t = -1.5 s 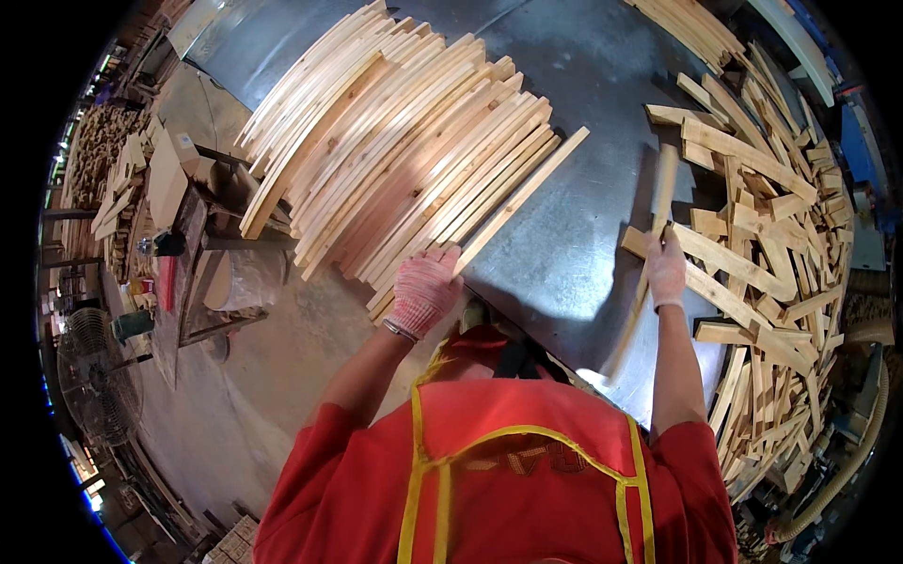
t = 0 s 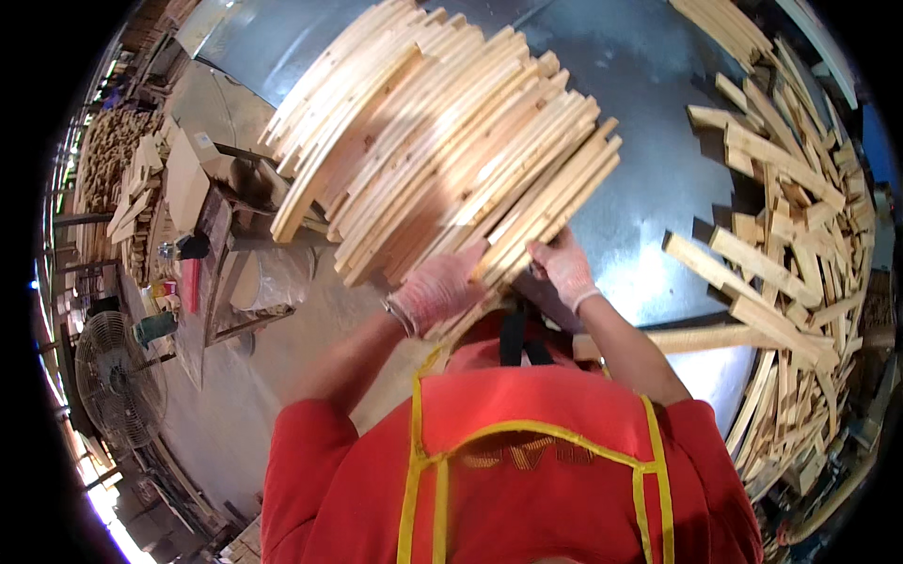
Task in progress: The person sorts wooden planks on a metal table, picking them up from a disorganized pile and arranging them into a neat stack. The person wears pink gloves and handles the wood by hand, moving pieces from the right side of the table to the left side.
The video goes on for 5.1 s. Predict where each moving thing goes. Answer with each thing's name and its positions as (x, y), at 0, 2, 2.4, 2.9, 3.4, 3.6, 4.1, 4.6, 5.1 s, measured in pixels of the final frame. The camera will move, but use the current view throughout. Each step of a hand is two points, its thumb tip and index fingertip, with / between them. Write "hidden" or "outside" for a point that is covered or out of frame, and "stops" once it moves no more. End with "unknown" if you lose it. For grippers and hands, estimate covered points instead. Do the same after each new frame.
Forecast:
curved wooden plank: (553, 221) (448, 101) (439, 103) (439, 103) (439, 103) (439, 103) hidden hidden hidden
curved wooden plank: (727, 282) (727, 282) (727, 282) (727, 282) (647, 261) (634, 250) (465, 113) (422, 116) hidden
pair of wooden planks: hidden hidden hidden (738, 351) (734, 358) (723, 330) (585, 185) (456, 132) (438, 108)
left hand: (476, 290)/(475, 248) (364, 107)/(333, 94) (353, 101)/(338, 110) (372, 111)/(356, 87) (567, 229)/(594, 191) (545, 230)/(568, 203) (406, 176)/(408, 150) (365, 163)/(369, 131) (410, 173)/(414, 134)
right hand: (531, 243)/(542, 226) (429, 153)/(446, 149) (357, 110)/(385, 116) (507, 159)/(535, 140) (718, 339)/(727, 372) (693, 310)/(722, 343) (556, 205)/(585, 196) (436, 179)/(477, 140) (670, 247)/(700, 244)

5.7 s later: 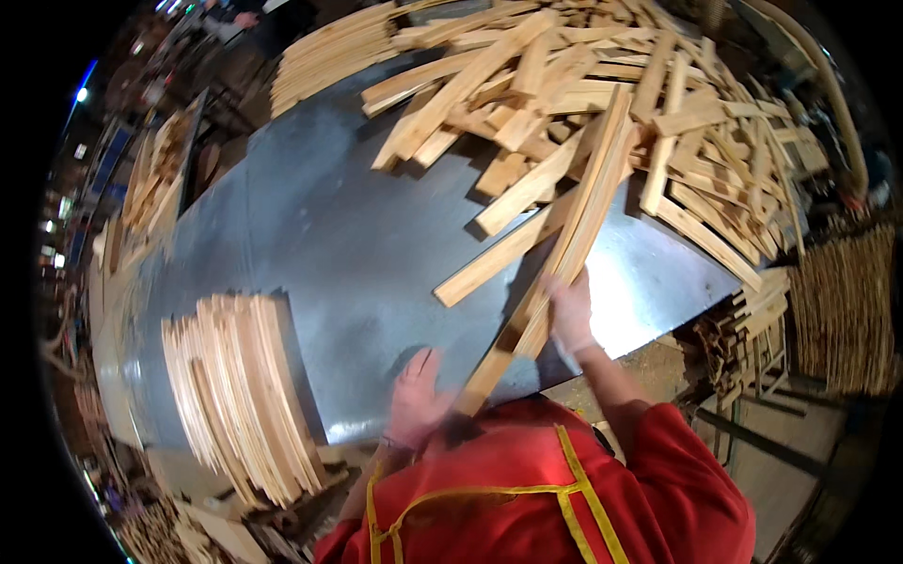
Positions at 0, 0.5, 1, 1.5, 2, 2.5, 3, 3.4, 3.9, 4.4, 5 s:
tan curved wooden plank: (219, 437) (219, 437) (219, 437) (219, 437) (219, 437) (219, 437) (219, 437) (219, 437) (203, 414) stops
pale wooden plank: (508, 251) (508, 251) (521, 244) (408, 366) (311, 374) (324, 384) (324, 384) hidden hidden hidden hidden
brownish curved wooden plank: (505, 345) (505, 345) (505, 345) (521, 323) (411, 296) (323, 382) (333, 370) (320, 384) (319, 379) (288, 374) (288, 374)
bunch of narrow wooden planks: (581, 219) (423, 311) (292, 370) (304, 394) hidden hidden hidden hidden hidden hidden hidden
broad wooden plank: hidden hidden hidden hidden hidden hidden hidden hidden (398, 313) (398, 313) (373, 295)
left hand: (451, 386)/(437, 349) (420, 380)/(404, 359) (322, 417)/(296, 400) (403, 400)/(380, 368) (326, 430)/(304, 418) (337, 476)/(331, 476) (306, 488)/(311, 475) (291, 445)/(277, 421) (251, 488)/(243, 485) (318, 431)/(287, 413) (444, 353)/(435, 332)
right hand: (547, 283)/(558, 262) (417, 358)/(415, 349) (499, 264)/(477, 238) (538, 313)/(514, 288) (416, 310)/(426, 301) (327, 393)/(334, 375) (367, 379)/(365, 358) (332, 392)/(330, 376) (330, 402)/(330, 371) (368, 358)/(369, 319) (420, 297)/(431, 249)

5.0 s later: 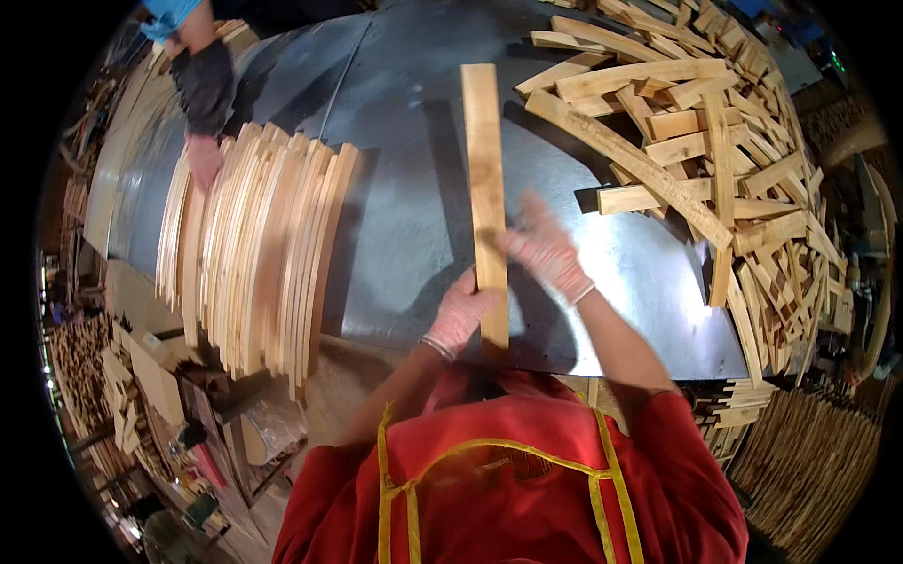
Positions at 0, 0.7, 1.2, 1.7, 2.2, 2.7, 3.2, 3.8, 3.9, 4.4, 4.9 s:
broad wooden plank: (485, 204) (324, 283) hidden hidden hidden hidden hidden hidden hidden hidden hidden
thin curved wooden plank: hidden (470, 213) (344, 268) (327, 283) hidden hidden hidden hidden hidden hidden hidden
grained curved wooden plank: hidden hidden (296, 288) (275, 306) (244, 176) (215, 250) (212, 270) (217, 259) (232, 240) hidden hidden
left hand: (496, 295)/(491, 271) (383, 333)/(349, 298) (270, 341)/(251, 318) (257, 393)/(267, 375) (276, 276)/(252, 255) (214, 285)/(203, 274) (249, 250)/(240, 260) (220, 303)/(217, 307) (241, 287)/(237, 288) (239, 289)/(234, 284) (425, 322)/(412, 287)
right hand: (512, 232)/(536, 193) (461, 260)/(467, 242) (379, 291)/(392, 259) (318, 279)/(289, 252) (270, 264)/(283, 223) (338, 284)/(340, 247) (262, 272)/(273, 267) (327, 271)/(344, 256) (315, 266)/(342, 246) (431, 249)/(448, 221) (675, 181)/(687, 197)

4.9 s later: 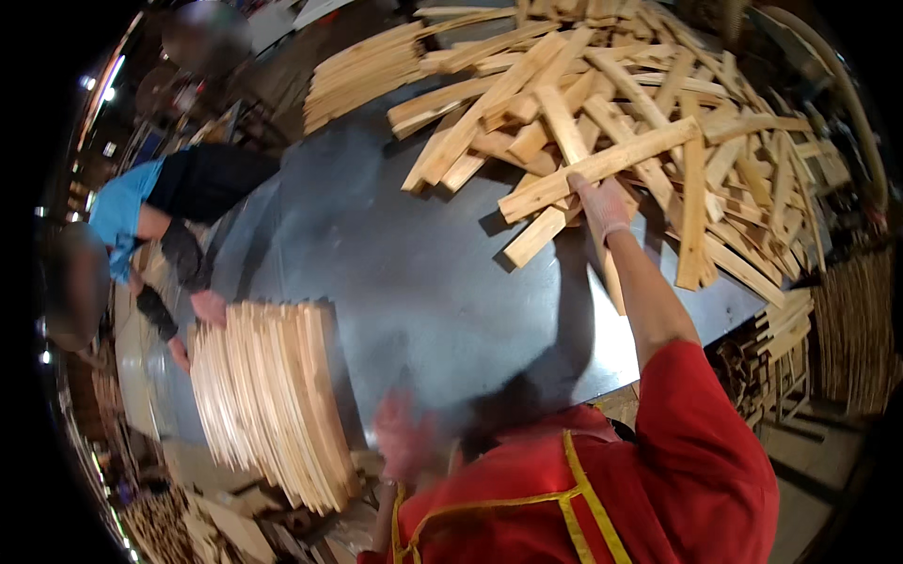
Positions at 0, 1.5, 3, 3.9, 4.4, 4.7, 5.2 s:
curved wooden plank: (584, 180) (349, 390) hidden hidden hidden hidden hidden
knotty wooden plank: hidden hidden (419, 273) (325, 389) hidden hidden hidden
long wooden plank: (600, 168) (600, 168) (546, 210) (332, 381) hidden hidden hidden
long wooden plank: (487, 106) (487, 106) (487, 106) (487, 106) (487, 106) (499, 97) (533, 154)
knotty wooden plank: hidden hidden hidden (576, 151) (576, 151) (574, 153) (543, 232)
left hand: (423, 415)/(399, 392) (367, 461)/(356, 453) (519, 335)/(503, 307) (351, 414)/(329, 396) (353, 297)/(329, 276) (492, 104)/(481, 101) (510, 288)/(499, 262)
right hand: (575, 183)/(602, 185) (366, 398)/(372, 374) (515, 343)/(544, 287) (522, 325)/(531, 292) (596, 121)/(611, 129) (587, 117)/(597, 133) (524, 247)/(540, 227)

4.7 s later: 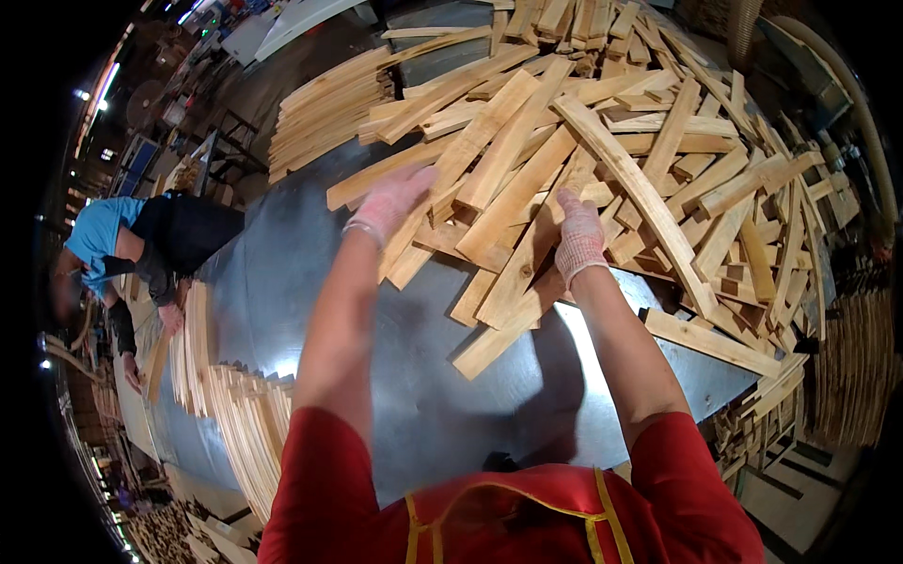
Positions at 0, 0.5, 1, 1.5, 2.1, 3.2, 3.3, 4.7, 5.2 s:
long wooden plank: (454, 162) (490, 237) (369, 397) (375, 391) (361, 412) (321, 472) (321, 473) hidden hidden
knotty wooden plank: (539, 237) (495, 339) (440, 377) (388, 402) (378, 406) (348, 452) (348, 456) hidden hidden
flat wooden plank: hidden (457, 286) (389, 413) (386, 418) (386, 418) (386, 418) (386, 418) hidden hidden
tan wooden plank: hidden (512, 393) (512, 393) (512, 393) (512, 393) (512, 393) (512, 393) (435, 414) (341, 437)
left hand: (438, 185)/(431, 172) (460, 392)/(452, 358) (388, 457)/(362, 440) (414, 454)/(406, 433) (399, 463)/(392, 444) (315, 502)/(294, 485) (313, 502)/(294, 485) (350, 499)/(329, 485) (352, 493)/(329, 478)
right hand: (559, 188)/(573, 199) (471, 358)/(496, 323) (450, 404)/(460, 356) (426, 452)/(420, 416) (390, 448)/(395, 408) (349, 462)/(351, 426) (348, 465)/(349, 434) (390, 458)/(393, 431) (389, 417)/(386, 397)

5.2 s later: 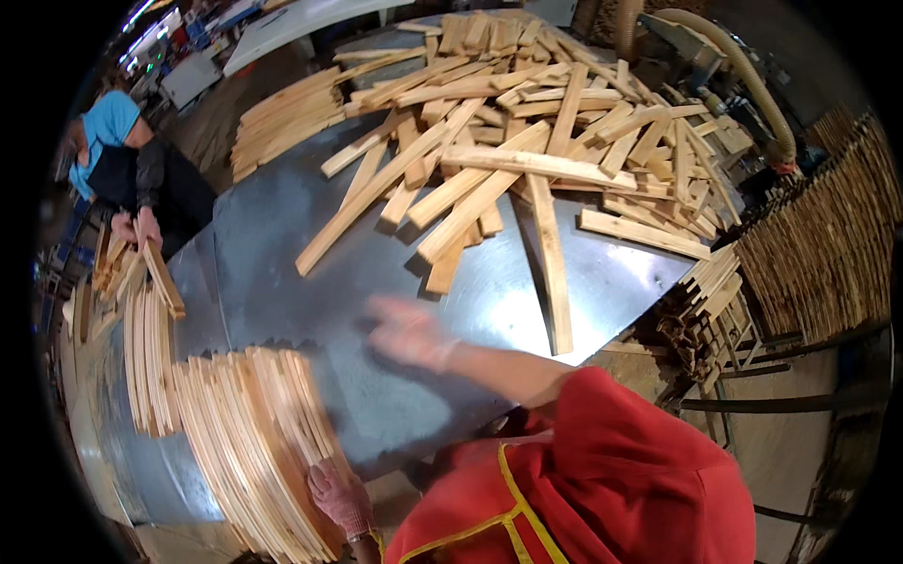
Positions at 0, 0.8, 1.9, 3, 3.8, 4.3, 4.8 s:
slender curved wooden plank: (552, 261) (437, 297) (314, 420) hidden hidden hidden hidden
pale arched wooden plank: (539, 165) (536, 194) (326, 403) hidden hidden hidden hidden
pair of long wooden planks: (477, 190) (477, 190) (477, 190) (390, 341) (328, 406) (331, 380) hidden
tan curved wooden plank: hidden hidden (454, 255) (474, 267) (477, 263) (545, 68) (558, 109)
left hand: (349, 477)/(322, 461) (439, 392)/(418, 374) (379, 364)/(349, 337) (424, 450)/(402, 429) (357, 438)/(323, 424) (403, 296)/(380, 267) (401, 86)/(377, 78)
right hand: (386, 336)/(379, 320) (536, 206)/(532, 188) (507, 254)/(513, 246) (471, 305)/(465, 274) (529, 248)/(518, 226) (555, 96)/(543, 105) (462, 137)/(470, 132)

